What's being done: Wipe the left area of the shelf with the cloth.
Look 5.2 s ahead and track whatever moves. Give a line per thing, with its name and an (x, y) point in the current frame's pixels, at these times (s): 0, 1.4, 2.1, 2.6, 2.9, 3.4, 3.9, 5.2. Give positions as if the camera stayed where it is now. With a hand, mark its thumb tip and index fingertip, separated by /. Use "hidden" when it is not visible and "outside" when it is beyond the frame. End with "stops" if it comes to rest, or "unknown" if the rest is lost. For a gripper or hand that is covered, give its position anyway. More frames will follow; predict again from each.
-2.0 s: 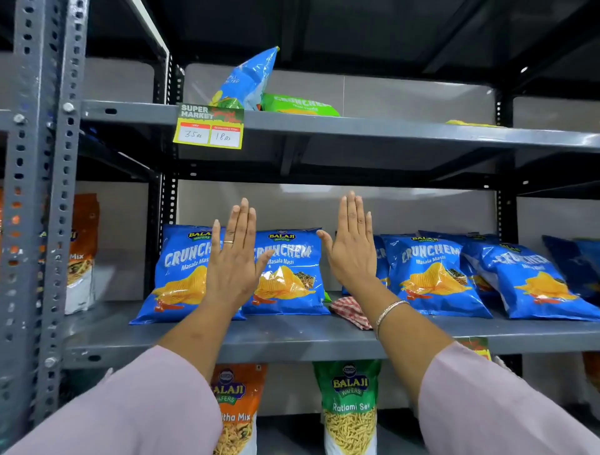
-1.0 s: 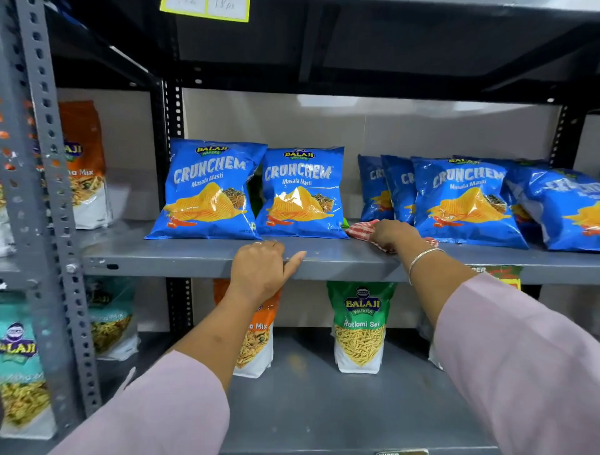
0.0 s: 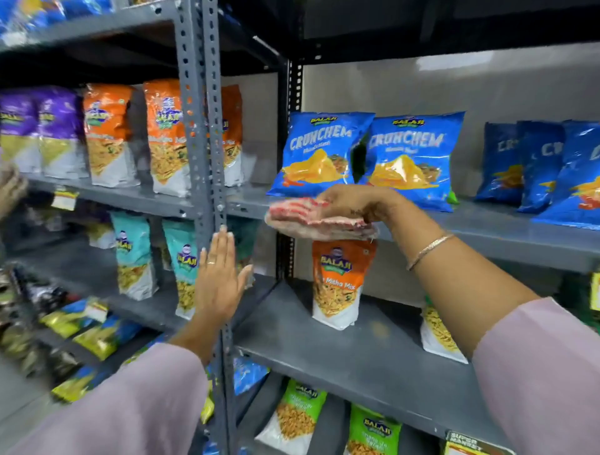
red and white checked cloth: (317, 220) (271, 319) (277, 305) (269, 321) (288, 357) (272, 343) (260, 334) (273, 311)
left hand: (249, 264)/(229, 239) (237, 277)/(216, 245) (239, 235)/(215, 205) (239, 242)/(222, 207) (239, 243)/(217, 209) (236, 242)/(221, 206) (238, 242)/(217, 207) (239, 242)/(224, 212)
right hand: (311, 215)/(316, 219) (262, 309)/(262, 302) (281, 296)/(269, 301) (259, 314)/(258, 311) (277, 336)/(268, 343) (265, 325)/(259, 324) (247, 333)/(255, 314) (262, 299)/(267, 287)

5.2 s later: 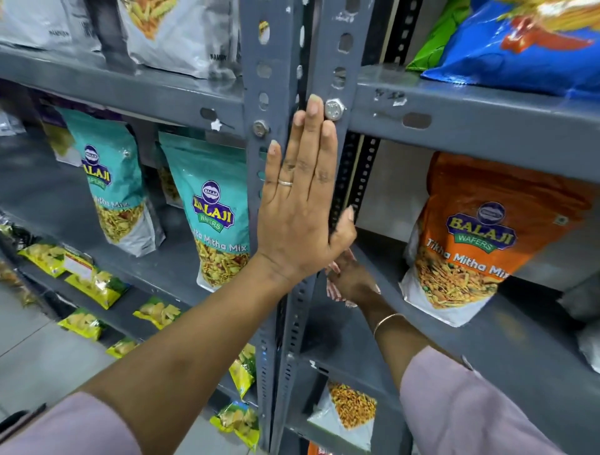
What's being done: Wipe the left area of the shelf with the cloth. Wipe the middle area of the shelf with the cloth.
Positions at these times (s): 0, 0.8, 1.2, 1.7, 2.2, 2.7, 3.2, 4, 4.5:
red and white checked cloth: (341, 284) (360, 331) (461, 367) (467, 375) (489, 383) (542, 339) (503, 296) outside (524, 392)
left hand: (345, 200)/(319, 122) (341, 203)/(315, 116) (337, 200)/(308, 120) (380, 310)/(375, 245) (446, 384)/(409, 342) (449, 386)/(409, 358) (439, 390)/(411, 358) (439, 402)/(414, 369) (434, 396)/(410, 364)
right hand: (327, 267)/(329, 247) (349, 343)/(360, 301) (446, 358)/(462, 331) (448, 372)/(466, 341) (487, 401)/(485, 352) (530, 345)/(541, 313) (495, 295)/(488, 266) outside/(555, 426) (522, 397)/(507, 362)

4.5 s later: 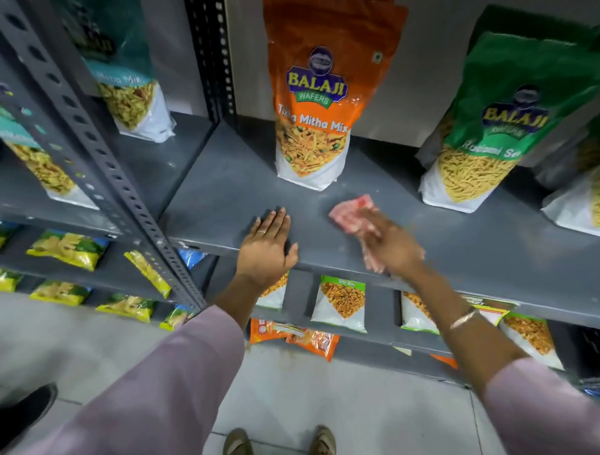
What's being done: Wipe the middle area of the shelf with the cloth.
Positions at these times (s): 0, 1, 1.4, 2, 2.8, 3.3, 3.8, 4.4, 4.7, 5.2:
red and white checked cloth: (364, 228) (368, 174) (351, 255) (367, 239) (505, 246) (516, 211) (510, 196) (598, 329) (528, 252) (503, 205)
left hand: (292, 246)/(281, 228) (293, 245)/(283, 226) (294, 246)/(281, 231) (294, 246)/(281, 232) (498, 263)/(443, 255) (481, 265)/(434, 260) (471, 275)/(439, 255) (466, 274)/(433, 261) (470, 273)/(436, 258) (469, 275)/(438, 259)
right hand: (360, 231)/(355, 209) (352, 164)/(352, 147) (353, 260)/(337, 235) (362, 245)/(363, 216) (521, 261)/(515, 227) (500, 218)/(520, 184) (502, 190)/(508, 165) (586, 311)/(557, 305) (521, 266)/(513, 231) (482, 221)/(496, 184)

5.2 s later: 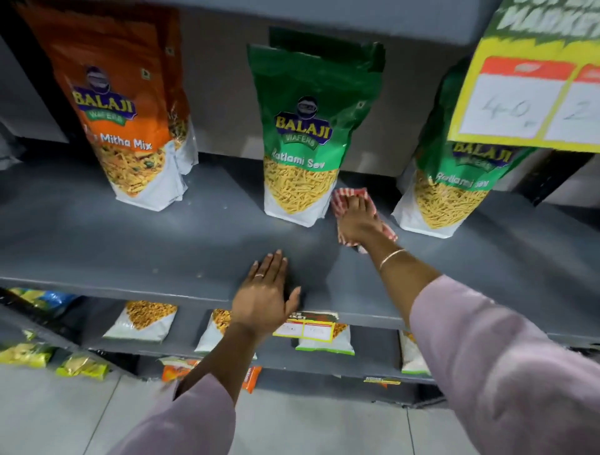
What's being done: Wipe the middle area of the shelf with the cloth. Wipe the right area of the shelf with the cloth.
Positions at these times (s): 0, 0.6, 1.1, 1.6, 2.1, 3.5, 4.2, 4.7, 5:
red and white checked cloth: (357, 214) (360, 200) (360, 273) (397, 267) (514, 268) (521, 260) (471, 207) (522, 222) (546, 242)
left hand: (293, 288)/(278, 273) (294, 289)/(279, 272) (296, 289)/(278, 276) (297, 285)/(276, 276) (483, 287)/(431, 283) (487, 314)/(462, 293) (483, 300)/(451, 287) (484, 299)/(449, 286) (476, 306)/(449, 284)
right hand: (337, 231)/(352, 194) (348, 199)/(354, 181) (360, 283)/(355, 254) (392, 272)/(396, 241) (506, 283)/(511, 246) (511, 263)/(513, 234) (464, 228)/(458, 187) (504, 228)/(525, 204) (524, 247)/(543, 231)

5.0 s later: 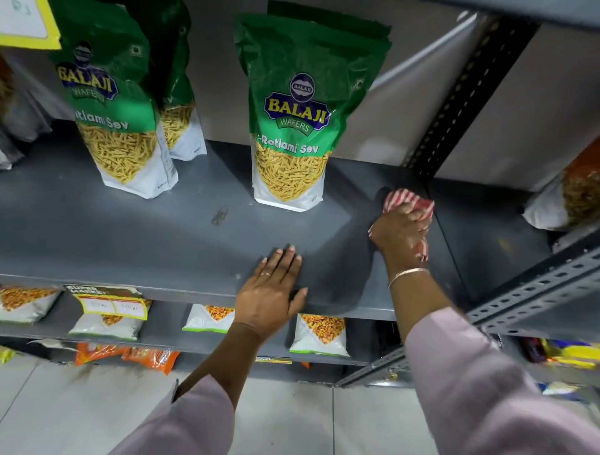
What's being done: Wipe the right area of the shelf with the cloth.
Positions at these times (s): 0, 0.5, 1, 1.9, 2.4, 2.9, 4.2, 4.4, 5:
red and white checked cloth: (409, 216) (427, 231) (354, 319) (354, 214) (393, 187) (350, 170) (362, 268) (369, 317) (346, 276)
left hand: (301, 280)/(290, 259) (300, 277)/(289, 261) (304, 275)/(288, 262) (297, 282)/(290, 259) (297, 280)/(291, 258) (300, 272)/(292, 258) (296, 284)/(290, 265) (296, 283)/(289, 265) (313, 271)/(294, 266)
right hand: (386, 220)/(410, 204) (426, 233)/(427, 199) (367, 315)/(347, 294) (352, 219)/(344, 197) (375, 189)/(392, 171) (339, 171)/(339, 155) (373, 282)/(370, 250) (374, 308)/(346, 291) (367, 254)/(362, 246)

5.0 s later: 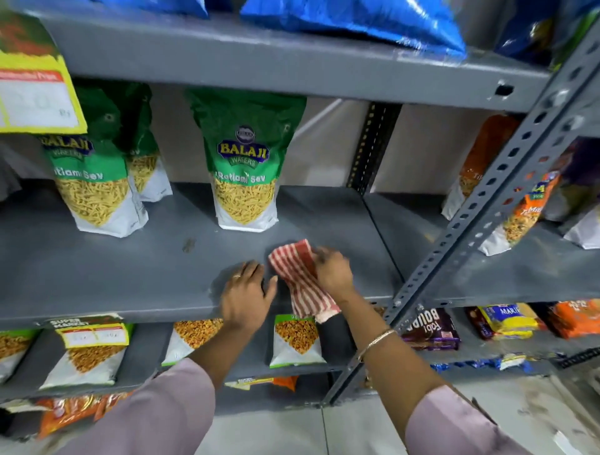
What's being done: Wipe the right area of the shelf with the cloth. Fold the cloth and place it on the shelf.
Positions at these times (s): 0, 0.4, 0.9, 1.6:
red and white checked cloth: (303, 278) (302, 280) (215, 240) outside
left hand: (273, 276)/(259, 277) (279, 266)/(281, 269) (193, 232)/(202, 216) outside
right hand: (316, 256)/(314, 251) (299, 272)/(304, 267) (221, 230)/(203, 210) outside

